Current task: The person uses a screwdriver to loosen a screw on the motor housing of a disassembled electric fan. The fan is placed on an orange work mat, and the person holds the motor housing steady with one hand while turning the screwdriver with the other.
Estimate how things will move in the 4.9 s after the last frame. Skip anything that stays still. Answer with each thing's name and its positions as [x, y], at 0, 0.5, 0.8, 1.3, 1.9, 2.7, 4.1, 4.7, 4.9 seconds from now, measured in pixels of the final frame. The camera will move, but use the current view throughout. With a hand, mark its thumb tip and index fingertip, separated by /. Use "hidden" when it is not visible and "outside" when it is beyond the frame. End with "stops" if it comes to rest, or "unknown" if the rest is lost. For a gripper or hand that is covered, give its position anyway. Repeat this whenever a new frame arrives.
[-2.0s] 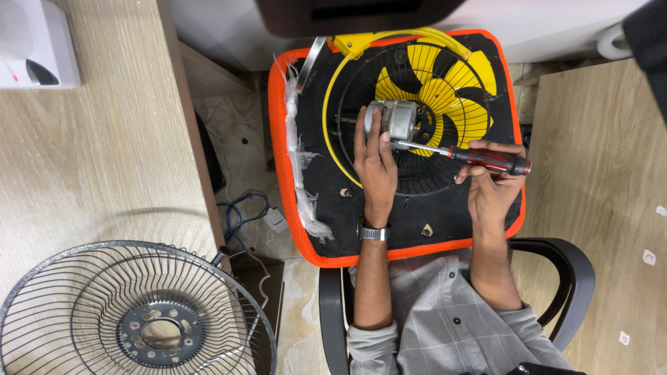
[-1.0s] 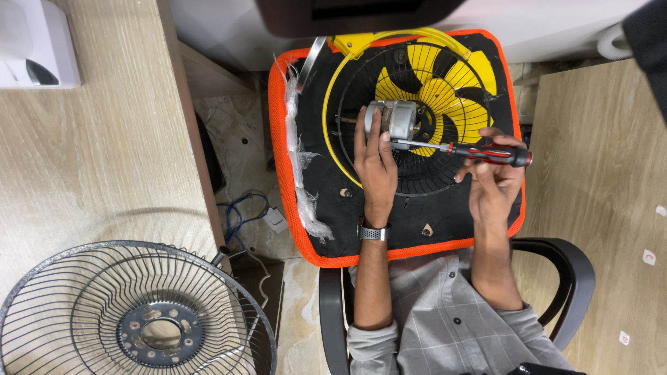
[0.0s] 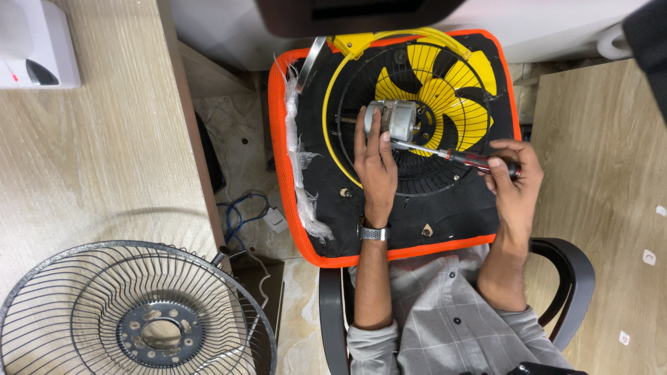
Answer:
right hand: [491, 154]/[496, 148] [500, 158]/[503, 144] [498, 156]/[505, 141] [503, 144]/[491, 152] [501, 146]/[492, 143] [496, 156]/[507, 138] [496, 158]/[512, 137] [511, 149]/[499, 144] [495, 157]/[507, 139]

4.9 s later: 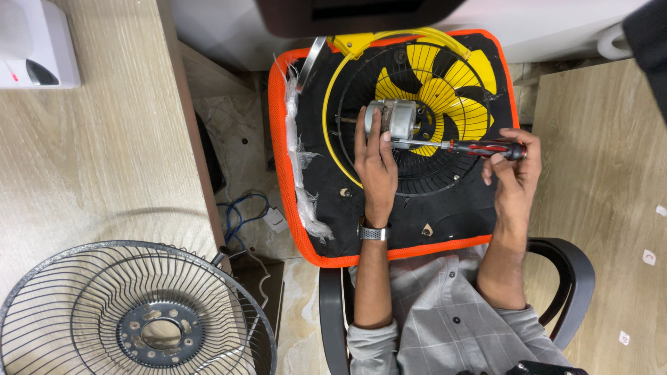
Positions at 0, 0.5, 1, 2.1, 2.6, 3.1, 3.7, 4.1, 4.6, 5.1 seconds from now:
red and black screwdriver: [467, 147] [468, 147] [468, 147] [466, 142] [466, 142] [463, 133] [467, 136] [463, 133] [463, 135] [471, 131]
silver fan motor: [392, 121] [391, 121] [391, 121] [390, 117] [386, 114] [381, 102] [381, 102] [374, 92] stops
left hand: [385, 133]/[378, 110] [381, 134]/[376, 110] [383, 134]/[376, 109] [392, 137]/[372, 128] [391, 137]/[377, 143] [391, 133]/[368, 113] [400, 132]/[364, 108] [400, 132]/[369, 117] [395, 133]/[354, 110] [387, 137]/[357, 114]
right hand: [495, 157]/[506, 139] [495, 150]/[509, 138] [503, 145]/[506, 145] [499, 151]/[511, 132] [500, 150]/[509, 136] [495, 147]/[506, 134] [504, 141]/[509, 132] [495, 139]/[502, 129] [504, 137]/[505, 130] [510, 144]/[514, 136]

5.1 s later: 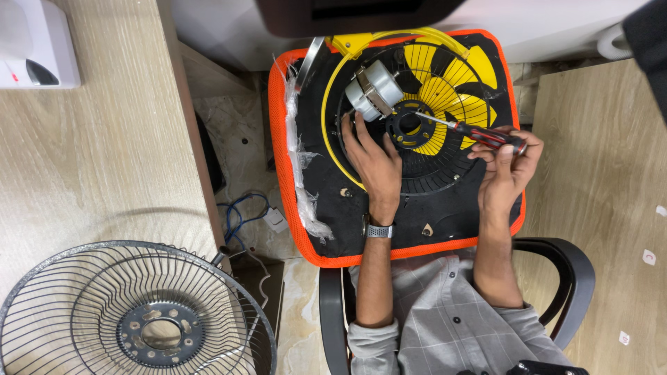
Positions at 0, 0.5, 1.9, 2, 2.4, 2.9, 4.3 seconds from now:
red and black screwdriver: [471, 130] [455, 133] [465, 144] [465, 144] [463, 143] [470, 141] [485, 120]
silver fan motor: [374, 91] [375, 91] [382, 106] [382, 105] [380, 104] [380, 105] [394, 123]
left hand: [386, 136]/[357, 113] [396, 134]/[360, 104] [403, 132]/[349, 109] [410, 130]/[369, 100] [420, 125]/[372, 94] [407, 107]/[368, 97] [411, 131]/[370, 109]
right hand: [510, 143]/[514, 135] [468, 142]/[487, 131] [473, 140]/[482, 138] [471, 141]/[481, 139] [467, 140]/[477, 138] [508, 141]/[498, 133] [518, 135]/[511, 120]

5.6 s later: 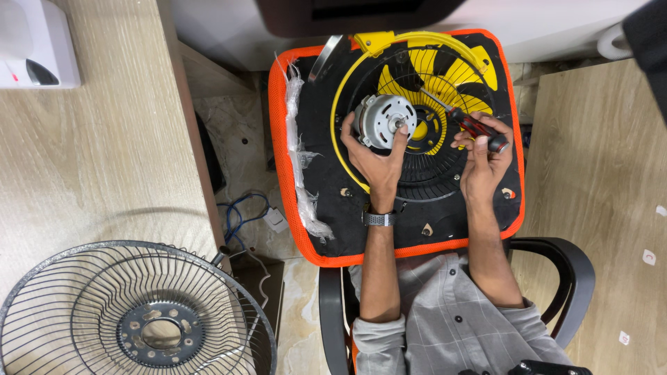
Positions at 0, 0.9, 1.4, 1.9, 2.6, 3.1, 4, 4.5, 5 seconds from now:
red and black screwdriver: [465, 121] [469, 116] [463, 120] [461, 120] [443, 151] [448, 152] [456, 147] [458, 145] [464, 144]
silver fan motor: [387, 122] [429, 123] [428, 121] [416, 103] [401, 95] stops
left hand: [404, 128]/[353, 113] [440, 150]/[423, 101] [441, 148]/[426, 102] [434, 130]/[406, 90] [419, 123]/[386, 89] stops
right hand: [480, 135]/[485, 121] [463, 139]/[479, 132] [460, 149]/[469, 144] [460, 150]/[464, 146] [442, 179]/[447, 181] [435, 175]/[463, 165] [442, 171]/[465, 157] [448, 171]/[484, 156] [460, 167]/[497, 160]

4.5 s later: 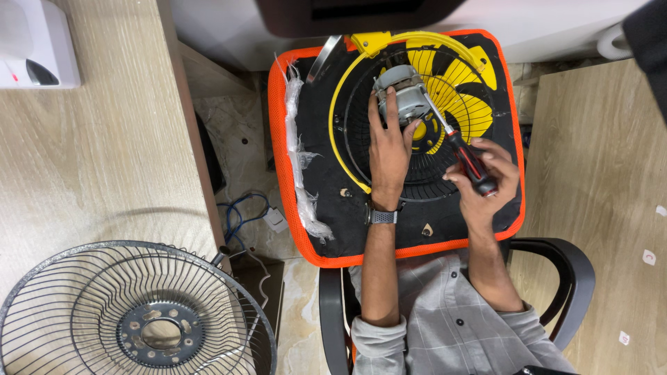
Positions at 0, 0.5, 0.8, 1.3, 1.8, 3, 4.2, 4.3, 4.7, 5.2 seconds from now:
right hand: [449, 172]/[486, 157] [462, 168]/[498, 161] [460, 177]/[482, 161] [456, 177]/[474, 166] [450, 191]/[485, 172] [454, 173]/[480, 161] [449, 176]/[484, 167] [452, 173]/[488, 162] [442, 181]/[464, 164] [452, 178]/[466, 166]

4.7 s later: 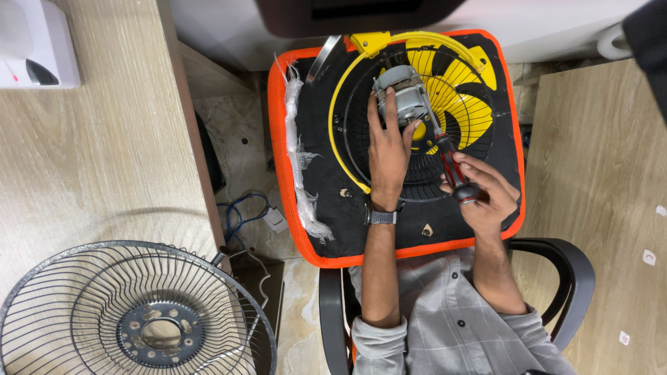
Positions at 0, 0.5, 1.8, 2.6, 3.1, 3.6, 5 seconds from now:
red and black screwdriver: [447, 150] [453, 148] [461, 146] [458, 147] [464, 144] stops
right hand: [442, 181]/[464, 165] [452, 178]/[466, 166] [459, 175]/[479, 161] [454, 175]/[491, 170] [466, 171]/[490, 156] [477, 174]/[497, 154] [473, 166]/[504, 159]

